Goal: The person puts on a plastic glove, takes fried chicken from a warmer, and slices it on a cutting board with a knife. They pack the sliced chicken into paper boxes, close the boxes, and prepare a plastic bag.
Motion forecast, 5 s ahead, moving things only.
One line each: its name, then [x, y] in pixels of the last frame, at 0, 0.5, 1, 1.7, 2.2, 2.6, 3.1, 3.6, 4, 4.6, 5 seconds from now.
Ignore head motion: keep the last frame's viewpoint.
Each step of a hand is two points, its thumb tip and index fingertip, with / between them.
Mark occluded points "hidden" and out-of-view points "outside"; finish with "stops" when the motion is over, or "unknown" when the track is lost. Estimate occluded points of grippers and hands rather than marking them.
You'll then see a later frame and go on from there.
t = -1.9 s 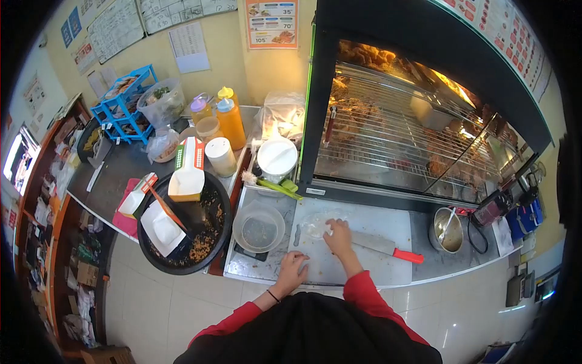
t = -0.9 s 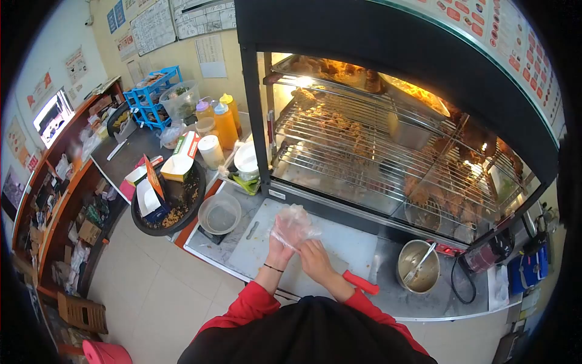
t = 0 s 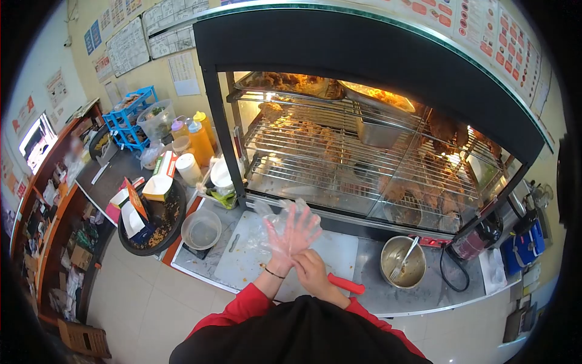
smaller fried chicken cutlet: hidden hidden hidden hidden hidden hidden hidden hidden hidden [496, 158] [324, 252]
crumpled clear plastic glove: [255, 238] [255, 238] [257, 216] [367, 251] [363, 257] stops
sliding glass warmer door: [441, 168] [441, 168] [441, 168] [441, 168] [441, 182] [417, 170] [404, 164] stops
left hand: [262, 220]/[293, 203] [197, 223]/[218, 202] [204, 246]/[217, 242] [312, 238]/[324, 242] [361, 265]/[365, 254] [405, 250]/[413, 236] [478, 229]/[484, 214] [467, 125]/[464, 117] [463, 121]/[457, 112] [492, 148]/[484, 146] [328, 252]/[321, 255]
right hand: [293, 263]/[294, 258] [265, 277]/[265, 272] [267, 216]/[269, 215] [378, 259]/[386, 252] [485, 202]/[493, 199] [456, 196]/[461, 191] [440, 261]/[438, 250] [513, 283]/[518, 276] [526, 273]/[535, 265] [514, 272]/[518, 263] [497, 259]/[497, 255]

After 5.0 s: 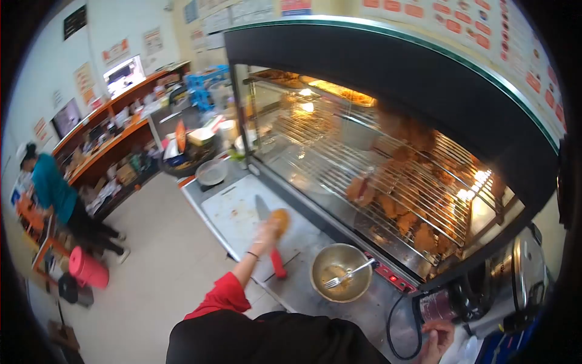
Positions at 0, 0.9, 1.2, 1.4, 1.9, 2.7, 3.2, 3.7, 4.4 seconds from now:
smaller fried chicken cutlet: [279, 222] hidden hidden hidden hidden hidden [248, 212] stops
larger fried chicken cutlet: hidden hidden hidden hidden hidden hidden [411, 186] [258, 223] [233, 201]
sliding glass warmer door: [318, 159] [318, 159] [318, 159] [318, 159] [318, 159] [318, 159] [318, 159] [318, 159] [341, 160]
left hand: [278, 222]/[277, 225] [451, 159]/[463, 153] [441, 137]/[445, 128] [436, 137]/[439, 127] [435, 139]/[438, 129] [446, 190]/[454, 172] [405, 199]/[409, 184] [252, 222]/[255, 217] [219, 197]/[217, 187]
right hand: [433, 330]/[437, 325] [431, 346]/[432, 344] [437, 351]/[438, 350] [436, 349]/[437, 348] [438, 346]/[438, 344] outside/[395, 361] [374, 340]/[376, 332] [303, 295]/[304, 287] [366, 190]/[386, 185]

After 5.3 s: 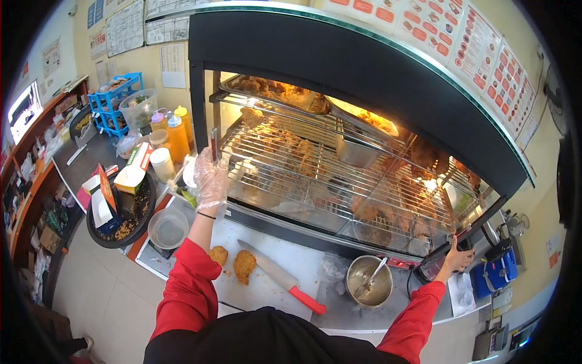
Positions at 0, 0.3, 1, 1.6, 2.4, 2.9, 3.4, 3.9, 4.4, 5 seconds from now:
red-handled knife: [284, 278] [284, 278] [300, 278] [284, 293] [282, 284] [284, 276] [273, 274] [279, 272] [285, 264] [279, 265]
smaller fried chicken cutlet: [244, 266] [244, 266] [246, 260] [269, 275] stops
sliding glass warmer door: [416, 202] [405, 206] stops
sliding glass warmer door: [291, 155] [301, 169] [391, 203] stops
left hand: [224, 159]/[217, 154] [243, 165]/[236, 157] [250, 269]/[244, 257] [262, 251]/[264, 237] [265, 249]/[265, 241] [267, 239]/[268, 230] [257, 240]/[258, 236] [262, 240]/[262, 239] [268, 231]/[265, 233] [258, 235]/[258, 225]
right hand: [457, 237]/[475, 246] [346, 282]/[350, 277] [314, 302]/[320, 297] [299, 306]/[305, 305] [297, 294]/[301, 294] [299, 286]/[303, 286] [290, 287]/[293, 286] [293, 283]/[298, 282] [296, 272]/[302, 272] [291, 275]/[295, 273]

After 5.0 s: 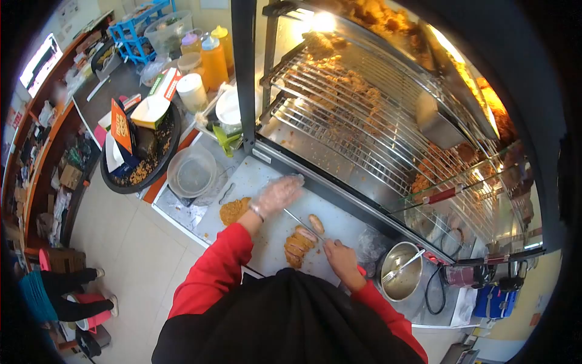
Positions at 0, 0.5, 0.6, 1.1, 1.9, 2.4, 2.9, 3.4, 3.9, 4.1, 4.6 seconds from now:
red-handled knife: [316, 234] [323, 266] [320, 263] [212, 234] [149, 215] [233, 254] [303, 248] [277, 251] [270, 249] [269, 248] [271, 243]
smaller fried chicken cutlet: [300, 244] [308, 238] [310, 233] [180, 206] [116, 157] stops
larger fried chicken cutlet: [235, 211] [235, 211] [235, 211] [235, 211] [235, 211] [235, 211] [244, 210] [268, 232] stops
left hand: [300, 195]/[302, 183] [306, 255]/[326, 228] [312, 250]/[325, 221] [181, 226]/[171, 192] [114, 168]/[124, 153] [113, 177]/[121, 161] [243, 223]/[238, 202] [237, 211]/[238, 190] [256, 208]/[261, 195] [255, 201]/[262, 189] [254, 202]/[259, 193]
right hand: [326, 248]/[330, 246] [328, 281]/[327, 283] [322, 280]/[321, 282] [226, 254]/[228, 256] [156, 250]/[161, 245] [237, 286]/[239, 288] [318, 283]/[325, 284] [288, 265]/[294, 263] [277, 261]/[284, 259] [279, 258]/[285, 257] [282, 256]/[285, 254]

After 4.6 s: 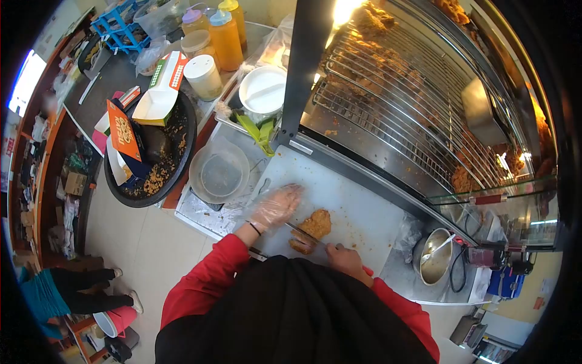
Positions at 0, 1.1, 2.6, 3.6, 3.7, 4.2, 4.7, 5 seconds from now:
red-handled knife: [316, 241] [333, 229] [353, 224] [224, 186] [194, 154] [203, 154] [339, 233] [341, 231]
larger fried chicken cutlet: [311, 230] [311, 230] [315, 231] [147, 141] [129, 115] [154, 108] stops
left hand: [298, 201]/[301, 189] [312, 189]/[316, 179] [304, 258]/[323, 227] [170, 154]/[161, 112] [153, 124]/[150, 89] [160, 112]/[157, 98] [203, 50]/[209, 26] [301, 45]/[291, 10]
right hand: [329, 253]/[331, 250] [348, 242]/[350, 241] [366, 242]/[371, 242] [207, 197]/[214, 206] [177, 161]/[184, 171] [203, 168]/[207, 182] [337, 265]/[349, 263] [232, 239]/[229, 225]

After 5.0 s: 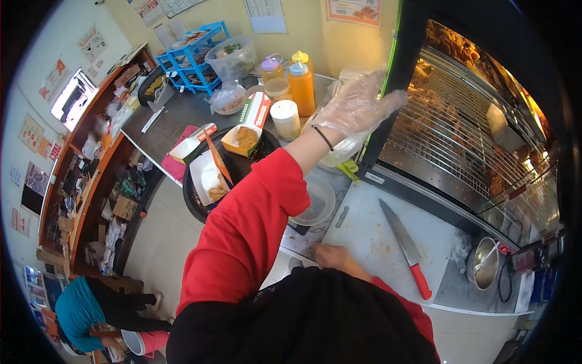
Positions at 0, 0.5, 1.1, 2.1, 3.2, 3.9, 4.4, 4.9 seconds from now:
handful of fried chicken strips: hidden hidden hidden [481, 73] [318, 200] stops
left hand: [403, 99]/[386, 74] [400, 97]/[390, 67] [504, 95]/[497, 67] [494, 81]/[485, 63] [341, 188]/[329, 170] [464, 52]/[452, 45] [480, 71]/[483, 64] [330, 183]/[350, 169]
right hand: [317, 257]/[314, 245] [283, 229]/[283, 221] [374, 271]/[375, 259] [406, 293]/[407, 287] [388, 269]/[387, 262] [408, 293]/[410, 287] [403, 287]/[404, 281] [394, 274]/[393, 266]

